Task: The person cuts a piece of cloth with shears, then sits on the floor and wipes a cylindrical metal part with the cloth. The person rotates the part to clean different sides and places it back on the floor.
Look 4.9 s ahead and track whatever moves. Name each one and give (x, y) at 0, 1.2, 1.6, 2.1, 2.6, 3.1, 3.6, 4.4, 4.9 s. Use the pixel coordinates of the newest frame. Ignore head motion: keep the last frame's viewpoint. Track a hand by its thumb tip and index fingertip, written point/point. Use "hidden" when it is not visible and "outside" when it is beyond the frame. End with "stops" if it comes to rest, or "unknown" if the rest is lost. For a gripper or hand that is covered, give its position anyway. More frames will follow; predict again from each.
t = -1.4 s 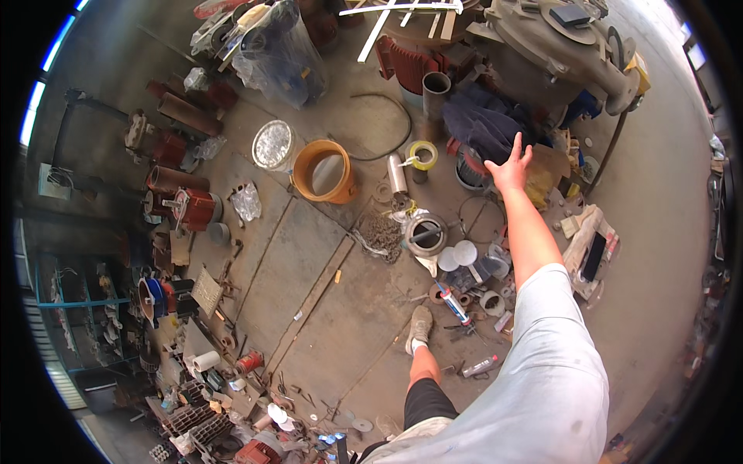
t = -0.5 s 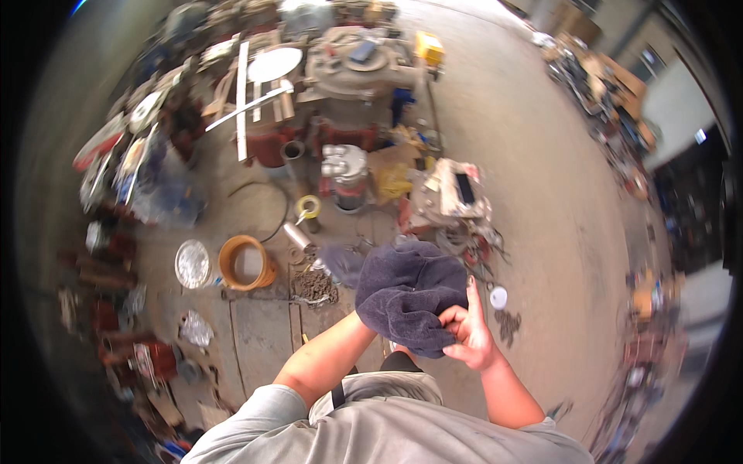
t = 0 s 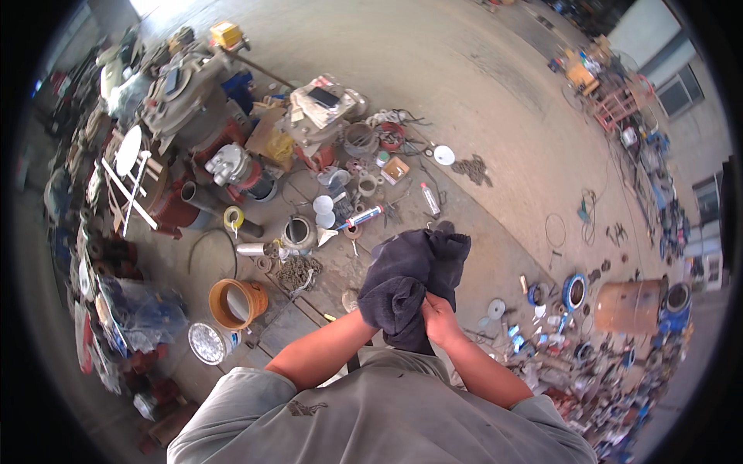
large dark navy cloth: (409, 282) (500, 394) (533, 408) (531, 384) (490, 340) (408, 327) (388, 326) (470, 333) (550, 327)
black metal shears: hidden (480, 340) (480, 340) (480, 340) (480, 340) (480, 340) (478, 339) (529, 402) (500, 422)
left hand: (415, 284)/(423, 268) (503, 367)/(485, 355) (533, 378)/(533, 366) (541, 360)/(529, 373) (495, 319)/(491, 337) (422, 344)/(406, 338) (423, 366)/(401, 362) (470, 337)/(459, 333) (540, 332)/(537, 319)
right hand: (418, 294)/(408, 287) (520, 413)/(521, 404) (542, 421)/(550, 402) (531, 387)/(525, 387) (454, 383)/(453, 389) (461, 363)/(459, 367) (462, 345)/(465, 347) (520, 417)/(517, 416) (506, 422)/(498, 418)

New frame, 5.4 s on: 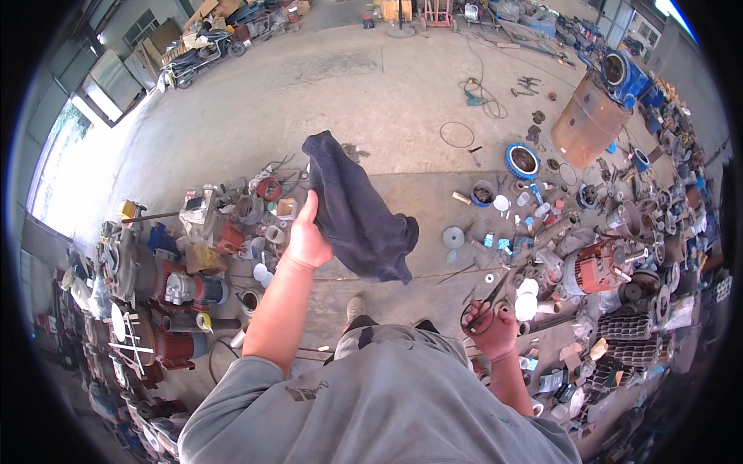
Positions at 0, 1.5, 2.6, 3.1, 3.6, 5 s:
large dark navy cloth: (358, 215) (399, 306) (373, 301) (376, 302) (381, 278) (356, 284)
black metal shears: (483, 306) (459, 254) (405, 326) (405, 324) (397, 326) (401, 312)
left hand: (310, 189)/(346, 184) (377, 321)/(394, 294) (381, 308)/(386, 283) (373, 310)/(377, 287) (365, 319)/(396, 346) (382, 299)/(365, 275)
right hand: (502, 310)/(478, 305) (427, 266)/(440, 267) (390, 331)/(394, 340) (394, 334)/(405, 342) (386, 335)/(410, 338) (394, 312)/(394, 329)

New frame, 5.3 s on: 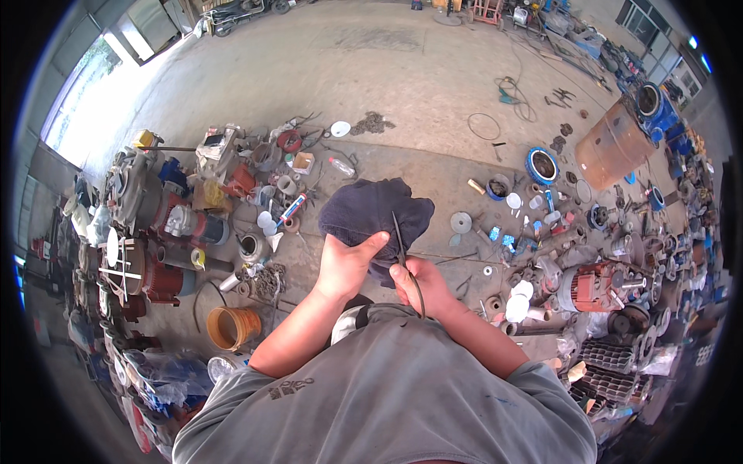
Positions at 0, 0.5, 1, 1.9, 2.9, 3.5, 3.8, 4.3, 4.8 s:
large dark navy cloth: (371, 216) (388, 223) (382, 221) (399, 229) (406, 233) (424, 240) (436, 252) (423, 244) (403, 246)
black metal shears: (403, 256) (414, 269) (407, 264) (420, 265) (430, 254) (457, 256) (453, 273) (444, 280) (425, 280)
left hand: (386, 234)/(379, 207) (403, 249)/(397, 218) (398, 247)/(395, 219) (408, 266)/(408, 236) (419, 277)/(417, 242) (410, 228)/(426, 194) (427, 240)/(438, 226) (409, 230)/(417, 216) (388, 239)/(405, 226)
right hand: (390, 265)/(398, 285) (400, 270)/(402, 282) (391, 274)/(394, 288) (403, 267)/(391, 250) (412, 268)/(407, 250) (431, 275)/(434, 249) (434, 289)/(438, 267) (431, 292)/(423, 272) (412, 293)/(405, 285)

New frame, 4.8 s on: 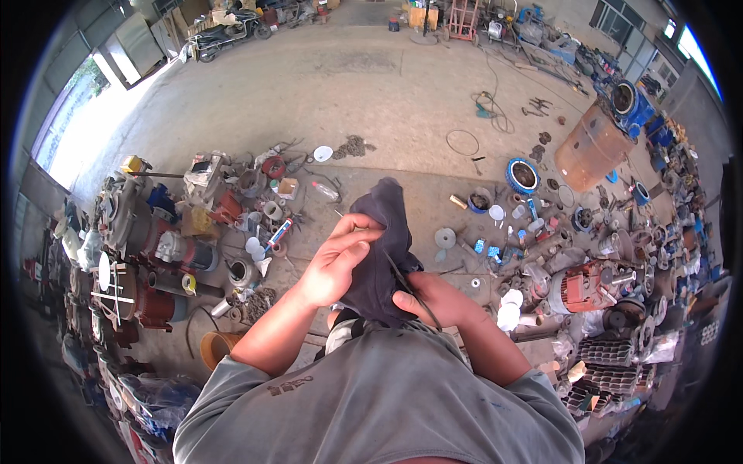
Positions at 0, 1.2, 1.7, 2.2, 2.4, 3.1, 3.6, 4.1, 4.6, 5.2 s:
large dark navy cloth: (381, 255) (379, 305) (375, 308) (379, 306) (377, 307) (383, 300) (389, 305) (302, 304) (237, 295) (135, 233)
small dark navy cloth piece: hidden hidden hidden hidden hidden hidden (396, 264) (406, 200) (343, 204) (285, 171)
black metal shears: (405, 287) (401, 293) (400, 294) (400, 295) (403, 291) (422, 283) (415, 265) (429, 205) (362, 198) (294, 162)
left hand: (367, 249)/(381, 236) (380, 303)/(397, 282) (375, 300)/(396, 278) (384, 300)/(408, 276) (384, 296)/(403, 274) (382, 285)/(392, 267) (355, 280)/(347, 258) (243, 294)/(260, 288) (179, 284)/(190, 270) (98, 230)/(106, 225)
right hand: (393, 297)/(387, 293) (400, 292)/(376, 308) (388, 302)/(371, 316) (392, 300)/(380, 310) (399, 295)/(381, 302) (428, 287)/(421, 301) (395, 282)/(394, 262) (417, 189)/(405, 190) (348, 190)/(340, 190) (286, 156)/(288, 161)

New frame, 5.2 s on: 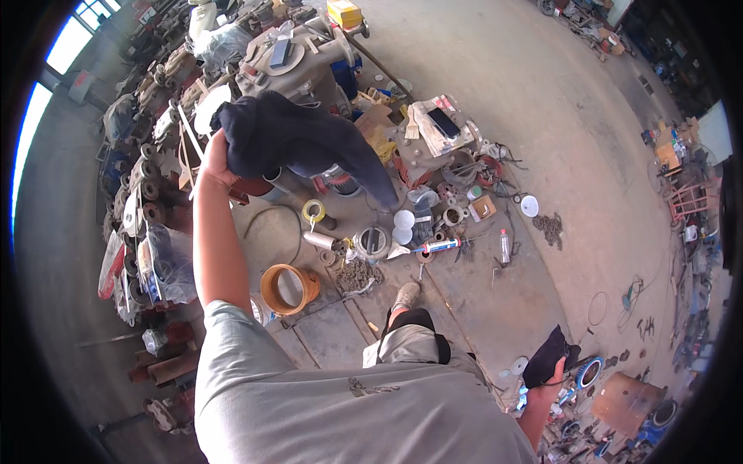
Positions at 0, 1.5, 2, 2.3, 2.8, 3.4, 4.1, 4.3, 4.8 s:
large dark navy cloth: (296, 139) (320, 152) (320, 152) hidden hidden hidden hidden hidden hidden
small dark navy cloth piece: (549, 357) (565, 362) (622, 328) (642, 336) (664, 325) (670, 315) (688, 303) (694, 303) (690, 299)
black metal shears: (562, 374) (573, 383) (607, 388) (634, 358) (664, 338) (667, 338) (685, 315) (688, 313) (695, 309)
left hand: (235, 124)/(256, 124) (557, 345)/(564, 339) (633, 311)/(634, 307) (637, 347)/(643, 346) (664, 329)/(662, 318) (677, 302)/(675, 303) (689, 303)/(691, 299) (691, 303)/(694, 303) (692, 294)/(694, 294)
right hand: (565, 358)/(558, 347) (567, 368)/(573, 362) (608, 375)/(605, 381) (636, 351)/(631, 354) (662, 328)/(662, 332) (668, 329)/(666, 333) (687, 318)/(683, 312) (690, 316)/(686, 308) (697, 311)/(692, 303)

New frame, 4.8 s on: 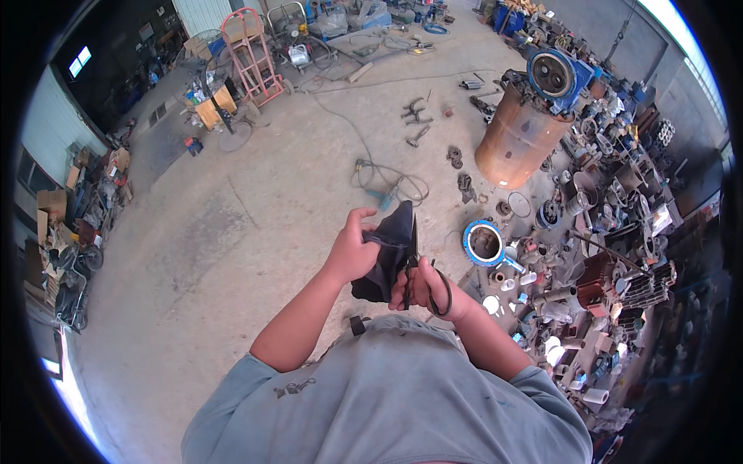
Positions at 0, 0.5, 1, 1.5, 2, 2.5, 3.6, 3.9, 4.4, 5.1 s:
small dark navy cloth piece: (388, 253) (389, 240) (395, 245) (388, 247) (407, 248) (398, 257) (397, 256) (389, 244) (384, 231) (400, 250)
black metal shears: (417, 262) (424, 268) (435, 264) (480, 269) (475, 206) (458, 210) (454, 209) (438, 230) (421, 271) (422, 267)
left hand: (376, 244)/(373, 216) (378, 225)/(383, 205) (384, 217)/(400, 211) (383, 208)/(398, 207) (405, 244)/(406, 227) (389, 245)/(402, 234) (381, 235)/(386, 245) (360, 204)/(375, 212) (386, 218)/(389, 207) (400, 235)/(401, 204)
right hand: (426, 255)/(399, 286) (437, 252)/(407, 285) (450, 250)/(415, 280) (473, 286)/(458, 287) (446, 215)/(461, 213) (424, 233)/(438, 215) (435, 221)/(430, 217) (416, 241)/(414, 240) (434, 270)/(401, 285) (443, 274)/(389, 283)

